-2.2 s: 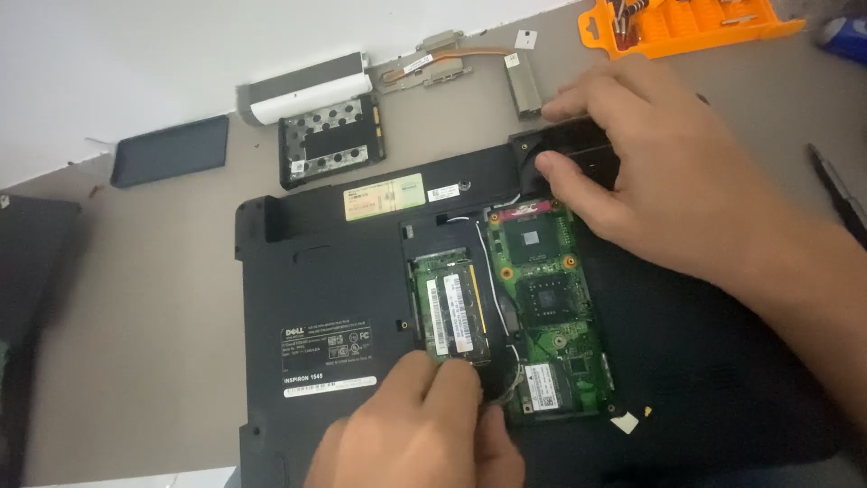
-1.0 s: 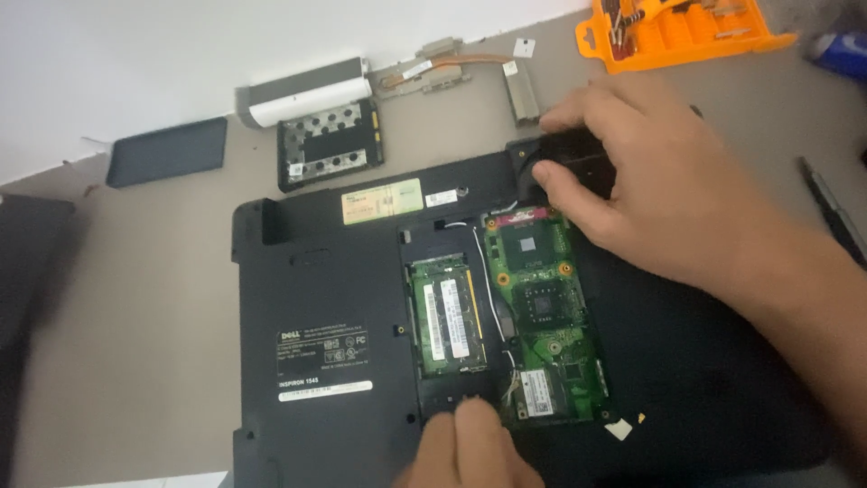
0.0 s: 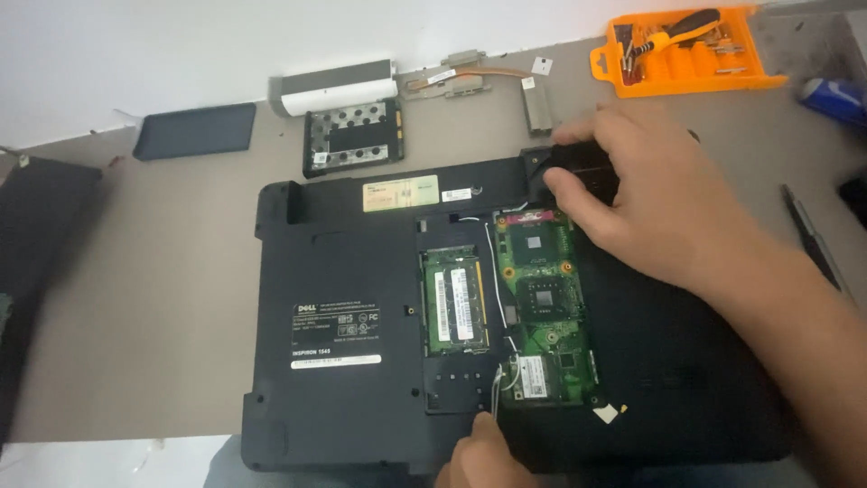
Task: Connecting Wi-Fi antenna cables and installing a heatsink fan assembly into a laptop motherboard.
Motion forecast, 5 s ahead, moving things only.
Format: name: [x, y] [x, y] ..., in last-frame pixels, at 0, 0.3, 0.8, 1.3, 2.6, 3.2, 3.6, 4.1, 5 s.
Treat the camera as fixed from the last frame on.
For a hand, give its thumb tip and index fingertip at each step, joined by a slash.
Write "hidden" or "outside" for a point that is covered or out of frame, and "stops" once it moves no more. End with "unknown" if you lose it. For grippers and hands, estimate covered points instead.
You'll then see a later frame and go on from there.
metal tweezers: [496, 396] [497, 375] hidden hidden hidden [479, 419] [481, 391] [473, 396] hidden
left hand: [494, 434]/[501, 436] [488, 428]/[489, 418] [462, 439]/[475, 427] [458, 440]/[463, 449] [451, 433]/[456, 451] [458, 451]/[460, 444] [458, 418]/[472, 399] [456, 430]/[464, 414] [461, 420]/[459, 434]
right hand: [560, 182]/[563, 139] [561, 182]/[563, 142] [559, 188]/[562, 144] [557, 192]/[556, 152] [543, 386]/[535, 384] [546, 389]/[537, 386] [543, 388]/[539, 384] [550, 392]/[544, 386] [551, 397]/[546, 386]

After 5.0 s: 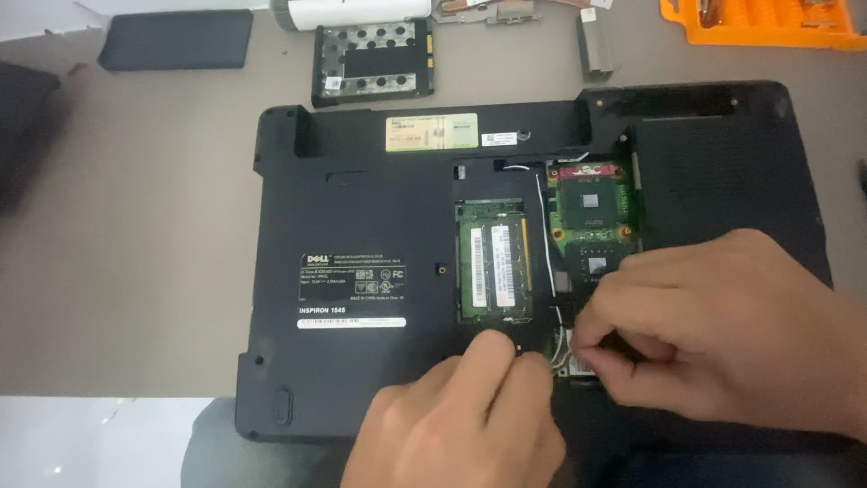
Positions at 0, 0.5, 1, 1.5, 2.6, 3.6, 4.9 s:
left hand: [523, 391]/[528, 409] [528, 392]/[532, 404] [526, 416]/[526, 428] [527, 400]/[530, 424] [526, 384]/[531, 426] [509, 401]/[516, 432] [547, 392]/[548, 365]
right hand: [612, 368]/[611, 356] [605, 362]/[611, 360] [611, 369]/[605, 365] [594, 361]/[615, 356] [597, 376]/[620, 381] [604, 374]/[625, 387] [625, 365]/[643, 363]

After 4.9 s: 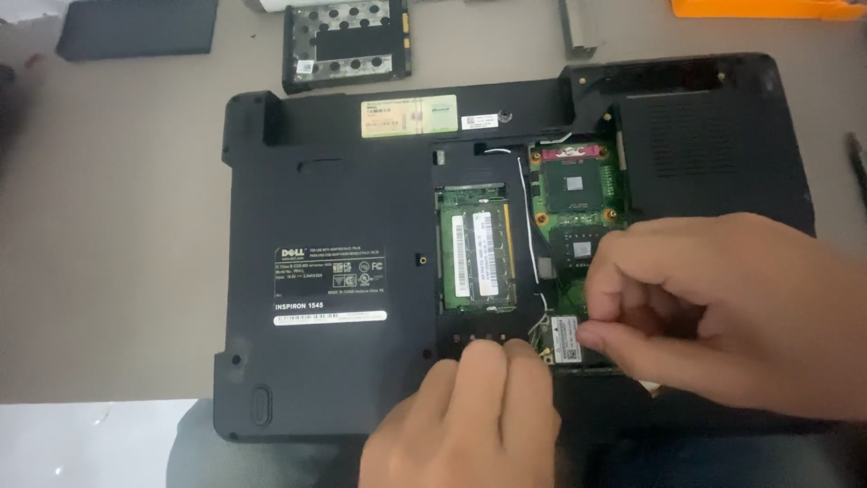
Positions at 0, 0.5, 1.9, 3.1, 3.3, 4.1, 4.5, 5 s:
metal tweezers: hidden hidden [582, 382] [586, 369] [559, 360] [533, 354] [544, 341] [539, 340]
left hand: [522, 383]/[522, 356] [521, 385]/[521, 344] [555, 412]/[570, 380] [539, 404]/[563, 398] [515, 399]/[542, 389] [497, 389]/[513, 380] [511, 378]/[526, 366] [495, 377]/[513, 368]
right hand: [602, 352]/[620, 350] [606, 346]/[625, 341] [652, 342]/[647, 323] [680, 393]/[688, 397] [666, 377]/[671, 375] [644, 368]/[640, 371] [647, 376]/[651, 379] [639, 373]/[630, 372]

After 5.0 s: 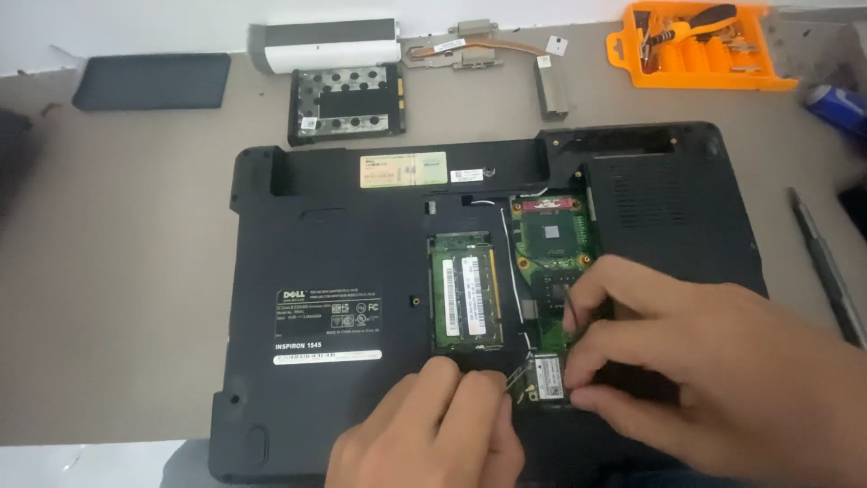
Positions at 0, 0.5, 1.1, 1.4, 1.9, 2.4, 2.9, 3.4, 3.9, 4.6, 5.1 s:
left hand: [476, 416]/[493, 407] [475, 425]/[491, 416] [494, 412]/[515, 385] [491, 409]/[502, 415] [488, 422]/[489, 442] [479, 436]/[487, 449] [479, 396]/[494, 355] [476, 406]/[499, 357] [481, 400]/[497, 354] [482, 405]/[493, 364] [478, 402]/[499, 375]
right hand: [608, 411]/[601, 410] [591, 409]/[591, 400] [587, 416]/[585, 409] [592, 413]/[582, 406] stops

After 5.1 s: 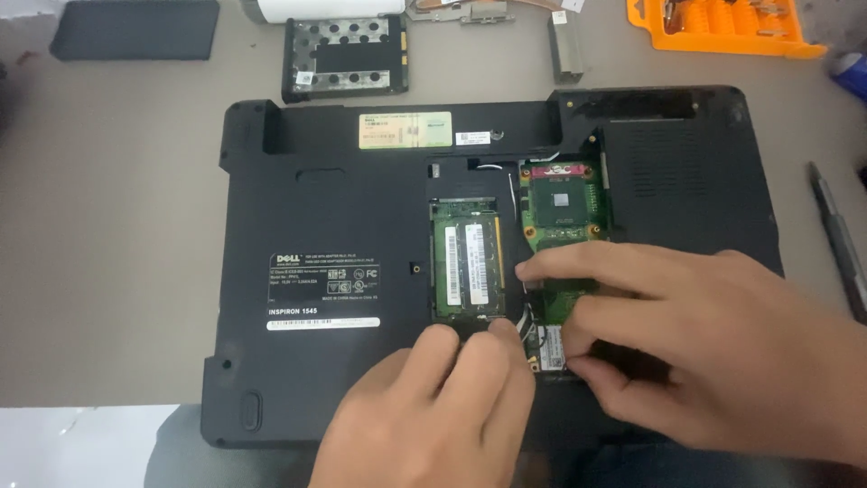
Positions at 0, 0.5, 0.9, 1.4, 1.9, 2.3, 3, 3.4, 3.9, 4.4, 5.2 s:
metal tweezers: hidden hidden hidden hidden hidden hidden [528, 349] [513, 377] [527, 365] [530, 356] hidden
left hand: [487, 365]/[511, 337] [491, 377]/[514, 347] [479, 363]/[502, 339] [485, 368]/[507, 339] [481, 366]/[506, 336] [498, 378]/[518, 348] [495, 389]/[515, 349] [496, 411]/[518, 375] [501, 403]/[524, 368] [504, 413]/[525, 378] [505, 407]/[522, 354]
right hand: [605, 376]/[601, 369] [607, 379]/[600, 371] [605, 379]/[600, 373] [605, 381]/[601, 375] [603, 381]/[600, 376] [601, 383]/[605, 378] [610, 387]/[603, 378] [615, 383]/[611, 377] [625, 384]/[620, 379] [620, 384]/[613, 376] [611, 396]/[620, 396]

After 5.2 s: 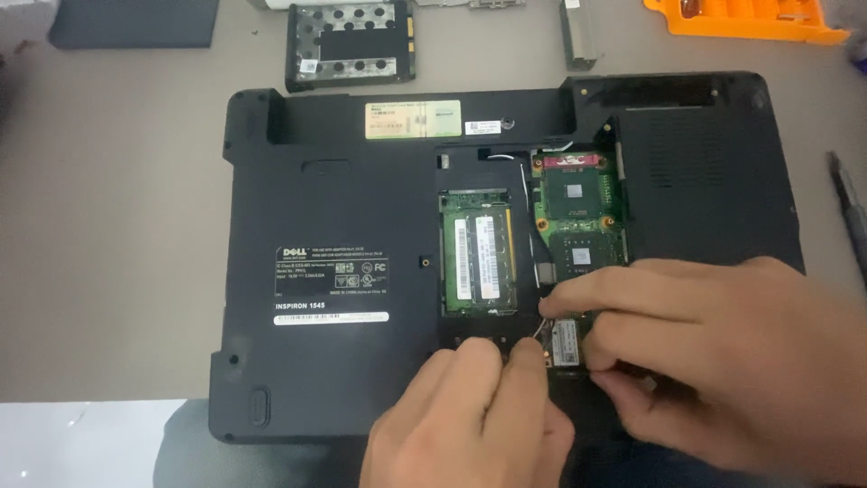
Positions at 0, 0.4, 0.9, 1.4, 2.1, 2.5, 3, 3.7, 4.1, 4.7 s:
left hand: [519, 403]/[537, 349] [514, 394]/[534, 346] [513, 401]/[525, 360] [503, 385]/[516, 356] [554, 409]/[541, 375] [537, 406]/[532, 372] [532, 400]/[538, 374] [528, 394]/[532, 384] [510, 380]/[523, 385] [525, 385]/[532, 430]
right hand: [626, 392]/[636, 391] [627, 388]/[627, 390] [618, 372]/[612, 361] [607, 360]/[613, 354] [605, 360]/[612, 350] [602, 361]/[606, 351] [602, 360]/[606, 350] [603, 361]/[585, 346] [599, 368]/[591, 359] [606, 361]/[568, 358]

